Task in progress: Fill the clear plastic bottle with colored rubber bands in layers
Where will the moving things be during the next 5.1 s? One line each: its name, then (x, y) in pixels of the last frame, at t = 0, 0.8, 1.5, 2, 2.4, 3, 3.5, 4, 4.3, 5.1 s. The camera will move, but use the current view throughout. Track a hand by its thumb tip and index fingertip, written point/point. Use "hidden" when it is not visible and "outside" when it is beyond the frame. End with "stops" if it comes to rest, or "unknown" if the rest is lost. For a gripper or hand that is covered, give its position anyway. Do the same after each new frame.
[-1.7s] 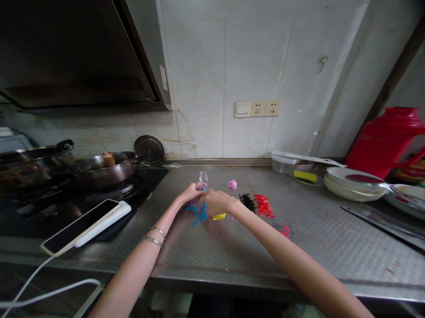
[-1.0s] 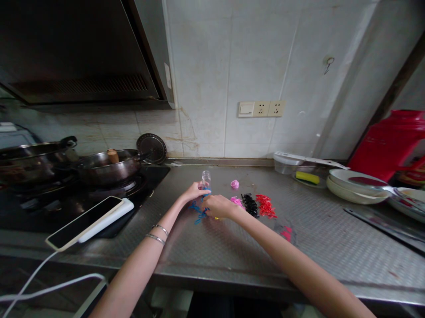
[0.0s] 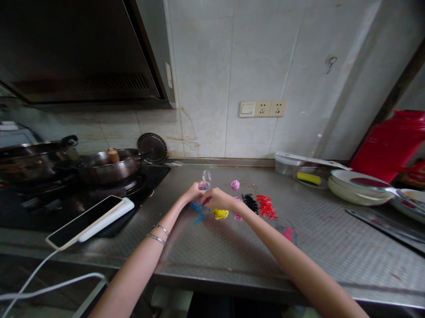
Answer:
bunch of blue rubber bands: (202, 205) (207, 167) (206, 171) (207, 171) (207, 172) hidden hidden hidden hidden hidden
left hand: (208, 194)/(210, 186) (210, 193)/(210, 186) (210, 192)/(210, 186) (210, 192)/(210, 186) (210, 192)/(210, 186) (210, 192)/(210, 186) (211, 193)/(211, 188) (195, 205)/(197, 203) (196, 210)/(200, 207) (196, 212)/(196, 212)
right hand: (208, 205)/(200, 206) (212, 168)/(207, 167) (209, 172)/(204, 170) (208, 172)/(206, 169) (210, 169)/(205, 171) (212, 169)/(205, 167) (205, 184)/(205, 180) stops

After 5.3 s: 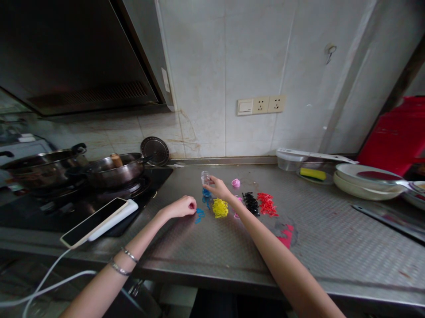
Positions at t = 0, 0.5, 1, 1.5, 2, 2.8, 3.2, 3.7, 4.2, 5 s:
bunch of blue rubber bands: (195, 209) (200, 170) (205, 174) hidden hidden hidden hidden hidden hidden hidden
bunch of blue rubber bands: (208, 204) (208, 204) (208, 204) (208, 204) (208, 204) (206, 203) (208, 204) (207, 185) (201, 170) hidden
left hand: (195, 211)/(195, 213) (197, 171)/(198, 172) (204, 173)/(205, 174) (200, 169)/(203, 168) (208, 193)/(210, 182) (206, 189)/(203, 182) stops
right hand: (205, 186)/(205, 180) (204, 186)/(205, 179) (204, 186)/(204, 180) (204, 186)/(205, 180) (204, 186)/(204, 180) (208, 207)/(205, 203) (208, 203)/(204, 201) (207, 182)/(203, 178) (202, 168)/(198, 166) (209, 195)/(204, 196)

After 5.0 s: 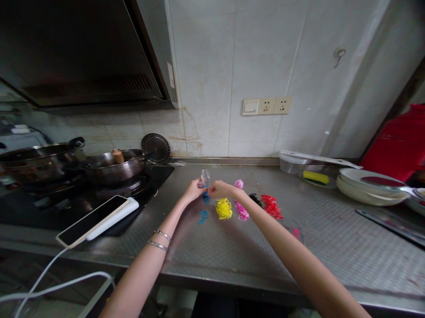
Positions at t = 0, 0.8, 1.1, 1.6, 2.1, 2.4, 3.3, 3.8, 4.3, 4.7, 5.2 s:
bunch of blue rubber bands: (204, 215) (204, 215) (204, 215) (203, 216) (201, 217) (202, 216) (207, 170) hidden hidden hidden hidden
blue rubber band: hidden hidden hidden hidden (195, 220) (195, 220) (195, 220) (195, 220) (194, 220) (202, 199) hidden
right hand: (213, 195)/(208, 196) (208, 207)/(206, 208) (208, 214)/(204, 210) (205, 225)/(198, 211) (207, 217)/(199, 219) (207, 216)/(200, 219) (212, 170)/(205, 171) (209, 176)/(203, 175) (196, 220)/(192, 223) (202, 201)/(195, 201) (209, 169)/(204, 166)

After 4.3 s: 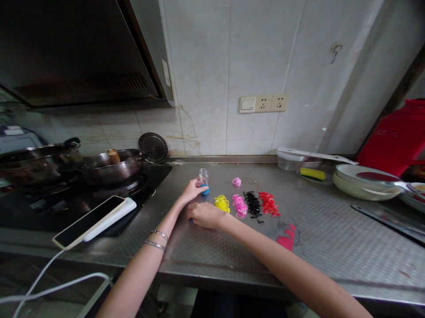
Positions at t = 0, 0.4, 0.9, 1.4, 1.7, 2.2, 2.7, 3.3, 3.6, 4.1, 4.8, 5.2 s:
clear plastic bottle: (204, 182) (203, 180) (204, 182) (204, 180) (207, 178) (222, 177) (223, 179) stops
blue rubber band: (191, 219) (199, 198) hidden hidden hidden hidden hidden hidden hidden hidden hidden hidden
bunch of yellow rubber bands: hidden hidden hidden hidden hidden hidden hidden (222, 204) (222, 203) (220, 200) (218, 169) (222, 166)
left hand: (208, 188)/(206, 181) (207, 188)/(206, 182) (207, 188)/(206, 181) (208, 187)/(207, 181) (210, 187)/(207, 176) (216, 194)/(218, 194) (219, 196)/(220, 198) (221, 209)/(223, 209) (220, 207)/(223, 209) (219, 200)/(220, 202) (220, 167)/(219, 168) (223, 165)/(223, 165)
right hand: (194, 219)/(189, 222) (199, 199)/(192, 200) (205, 167)/(201, 165) (202, 182)/(204, 178) (206, 180)/(208, 175) (221, 179)/(222, 172) stops

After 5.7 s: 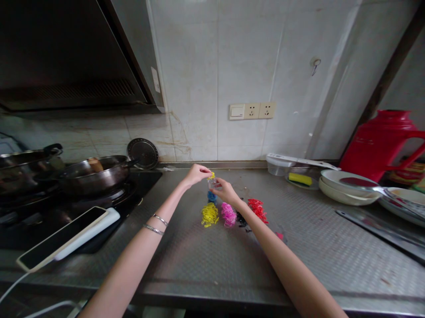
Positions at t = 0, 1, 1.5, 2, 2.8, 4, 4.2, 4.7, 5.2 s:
bunch of yellow rubber bands: hidden hidden (206, 209) (206, 209) (208, 184) (213, 178) (213, 178) hidden hidden
left hand: (213, 175)/(213, 174) (205, 184)/(204, 188) (205, 216)/(209, 209) (205, 213)/(206, 212) (205, 185)/(206, 185) (212, 180)/(213, 179) (212, 177)/(213, 177) (216, 175)/(218, 176) (208, 176)/(211, 173)

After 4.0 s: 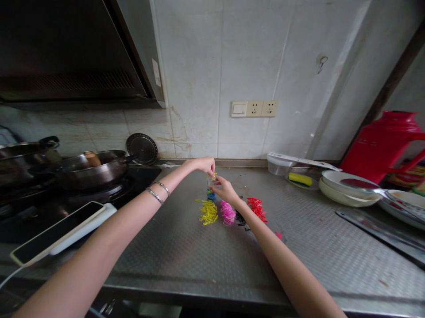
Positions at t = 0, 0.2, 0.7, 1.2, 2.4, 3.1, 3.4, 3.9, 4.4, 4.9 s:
yellow rubber band: (199, 201) (199, 201) (199, 201) (199, 201) (199, 201) (199, 201) (199, 201) (199, 200) (200, 187) (213, 172)
left hand: (212, 177)/(213, 177) (212, 174)/(213, 175) (216, 173)/(219, 174) (208, 173)/(211, 170) (203, 189)/(204, 191) (211, 172)/(212, 171) (202, 178)/(203, 177) (195, 200)/(197, 200) (197, 187)/(199, 189) (211, 171)/(213, 173)

